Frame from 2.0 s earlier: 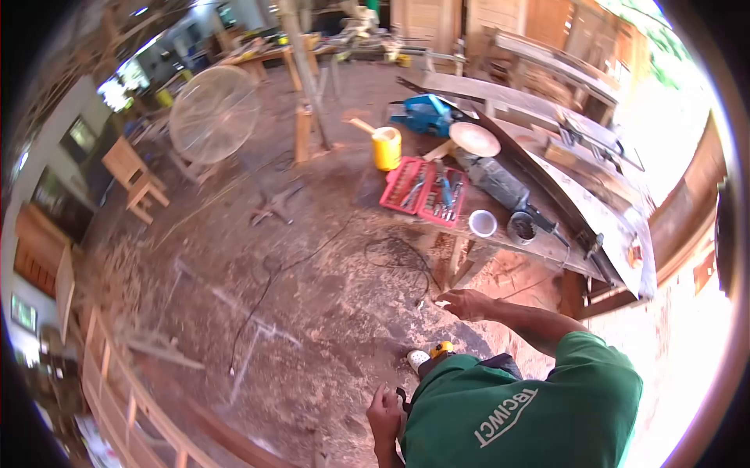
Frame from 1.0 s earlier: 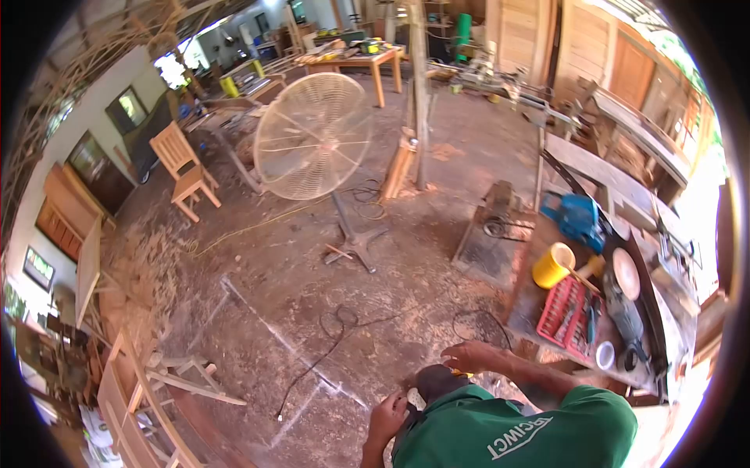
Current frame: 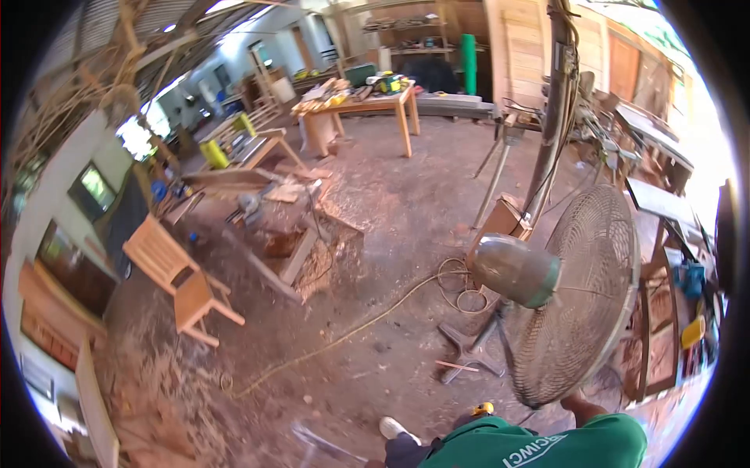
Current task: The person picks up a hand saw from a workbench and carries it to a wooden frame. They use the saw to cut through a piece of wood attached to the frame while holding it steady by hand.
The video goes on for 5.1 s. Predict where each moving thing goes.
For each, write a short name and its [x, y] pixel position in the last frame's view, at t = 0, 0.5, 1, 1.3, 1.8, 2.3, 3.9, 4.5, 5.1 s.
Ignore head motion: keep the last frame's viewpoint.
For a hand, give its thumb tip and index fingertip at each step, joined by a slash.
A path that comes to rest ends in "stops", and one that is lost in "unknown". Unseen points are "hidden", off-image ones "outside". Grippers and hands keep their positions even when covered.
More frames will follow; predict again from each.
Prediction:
hand saw with yellow handle: hidden hidden hidden [432, 93] [432, 93] [432, 93] [443, 94] [447, 65] [401, 85]
left hand: [383, 451]/[379, 453] [320, 339]/[320, 341] [349, 248]/[348, 254] [364, 182]/[363, 187] [370, 174]/[368, 177] [407, 140]/[405, 144] [419, 90]/[415, 90] [443, 77]/[445, 82] [419, 66]/[418, 67]
right hand: [558, 403]/[558, 400] [486, 405]/[492, 411] [443, 268]/[448, 275] [439, 251]/[442, 259] [454, 196]/[457, 202] [450, 98]/[450, 100] [458, 88]/[458, 90] [461, 61]/[461, 61] [427, 60]/[425, 61]

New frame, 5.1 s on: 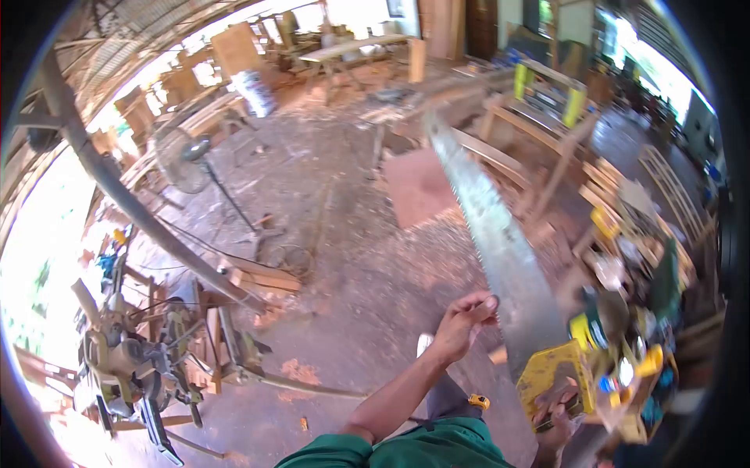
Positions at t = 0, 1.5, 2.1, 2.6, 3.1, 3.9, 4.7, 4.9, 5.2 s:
hand saw with yellow handle: [516, 281] [271, 111] [216, 116] [157, 142] [138, 163] [126, 199] [112, 206] [113, 209] [110, 212]
left hand: [494, 305]/[499, 306] [256, 141]/[259, 142] [215, 160]/[217, 163] [194, 206]/[196, 206] [131, 214]/[132, 216] [124, 193]/[127, 195] [128, 194]/[130, 190] stops
right hand: [558, 408]/[563, 402] [270, 100]/[273, 100] [216, 107]/[217, 107] [161, 134]/[163, 134] [134, 157]/[136, 157] [110, 201]/[110, 201] [101, 209]/[101, 211] [101, 212]/[101, 214] [98, 216]/[98, 217]

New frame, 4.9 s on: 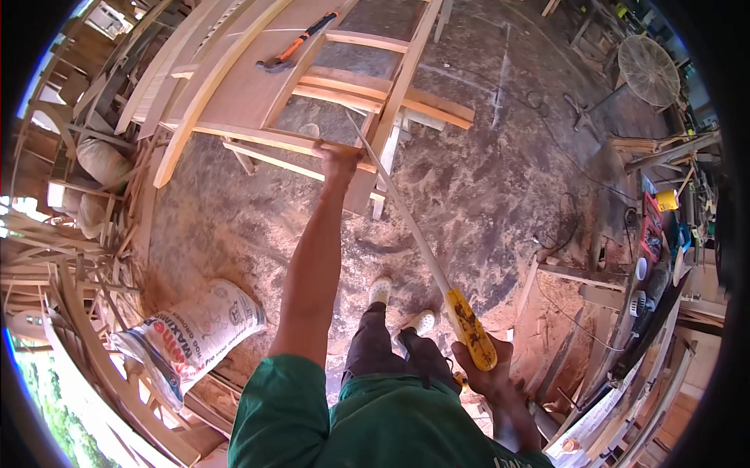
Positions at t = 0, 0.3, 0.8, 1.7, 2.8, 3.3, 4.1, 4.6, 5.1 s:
hand saw with yellow handle: [429, 257] [448, 287] [446, 276] [429, 273] [417, 234] [405, 219] [420, 247] [401, 224] [403, 219]
left hand: [364, 154]/[324, 142] [360, 152]/[323, 140] [357, 153]/[322, 139] [350, 155]/[319, 143] [349, 157]/[317, 142] [347, 156]/[316, 141] [355, 154]/[317, 141] [358, 153]/[308, 144] [356, 154]/[308, 147]
right hand: [456, 347]/[463, 344] [474, 372]/[480, 368] [471, 363]/[480, 363] [453, 376]/[464, 359] [437, 332]/[447, 317] [428, 329]/[438, 312] [444, 329]/[449, 322] [429, 300]/[434, 298] [426, 293]/[431, 294]

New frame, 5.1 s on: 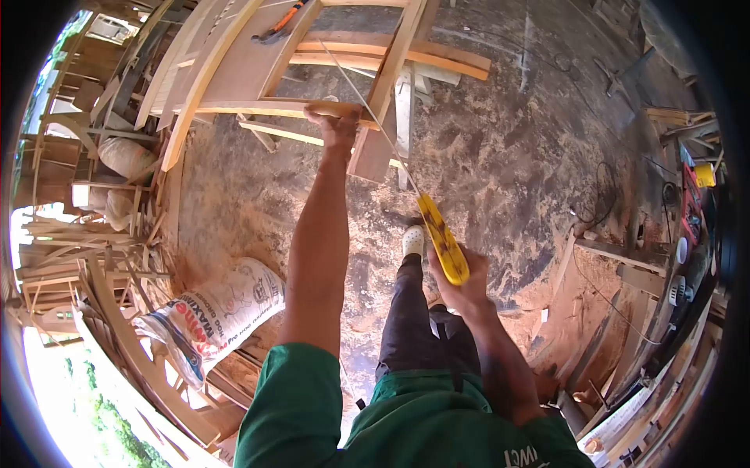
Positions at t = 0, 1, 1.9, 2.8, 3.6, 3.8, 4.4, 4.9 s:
hand saw with yellow handle: [408, 178] [431, 214] [415, 188] [422, 199] [434, 223] [443, 249] [457, 274] [455, 260]
left hand: [358, 113]/[308, 113] [360, 111]/[311, 110] [356, 106]/[358, 111] [341, 103]/[341, 105] stops
right hand: [436, 266]/[443, 268] [456, 302]/[460, 301] [449, 286]/[455, 287] [453, 295]/[456, 285] [459, 312]/[463, 301] [463, 332]/[467, 321] [472, 359]/[479, 345] [471, 351]/[477, 337]

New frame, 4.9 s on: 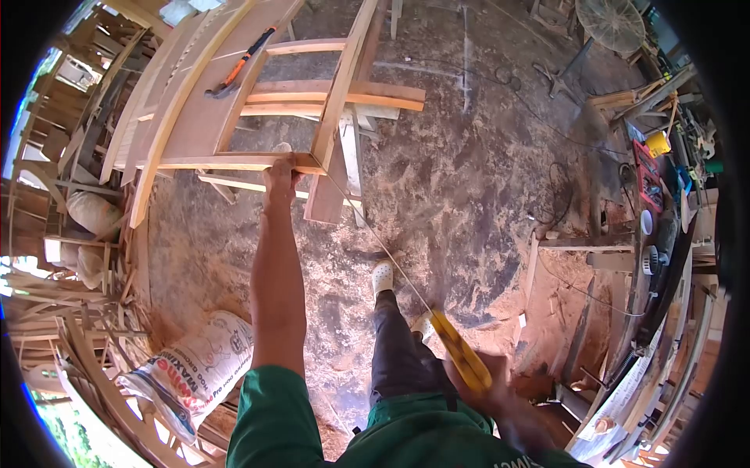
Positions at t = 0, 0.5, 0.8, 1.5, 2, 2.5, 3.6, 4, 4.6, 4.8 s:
hand saw with yellow handle: [410, 284] [401, 276] [414, 298] [407, 276] [422, 301] [423, 308] [526, 345] [537, 308] [500, 179] [482, 182]
left hand: [292, 153]/[293, 155] [291, 154]/[293, 157] [290, 153]/[292, 155] [292, 153]/[295, 155] [293, 153]/[295, 155] [291, 152]/[293, 155] [310, 160]/[312, 163] [327, 215]/[329, 209] [281, 112]/[281, 88] [287, 120]/[287, 105]
right hand: [441, 365]/[445, 351] [438, 357]/[440, 345] [446, 376]/[449, 363] [442, 356]/[446, 352] [453, 378]/[459, 373] [455, 383]/[459, 376] [527, 424]/[531, 424] [576, 391]/[582, 370] unknown

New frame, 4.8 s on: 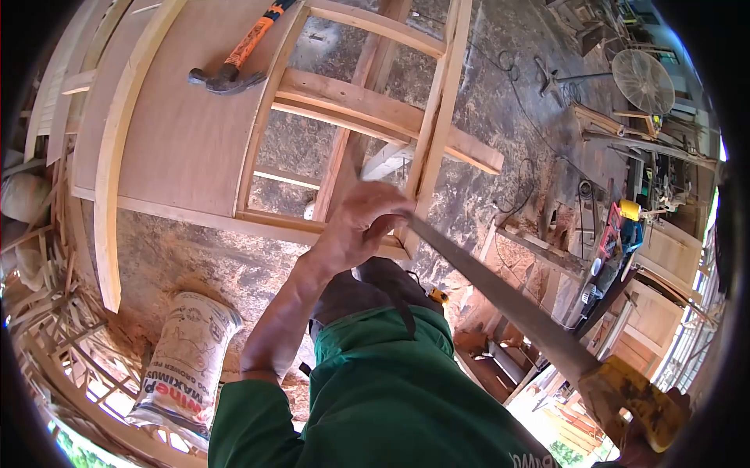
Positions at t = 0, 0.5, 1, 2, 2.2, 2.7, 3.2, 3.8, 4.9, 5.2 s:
hand saw with yellow handle: [545, 328] [531, 347] [480, 299] [457, 297] [433, 256] [434, 297] [354, 208] [329, 128] [642, 319] [504, 268]
left hand: [402, 220]/[411, 203] [391, 229]/[399, 224] [413, 254]/[439, 217] [529, 409]/[532, 328] [535, 358]/[522, 268] [333, 250]/[331, 232] [332, 248]/[331, 234] [333, 246]/[333, 232] [382, 271]/[388, 231] [469, 279]/[479, 287]

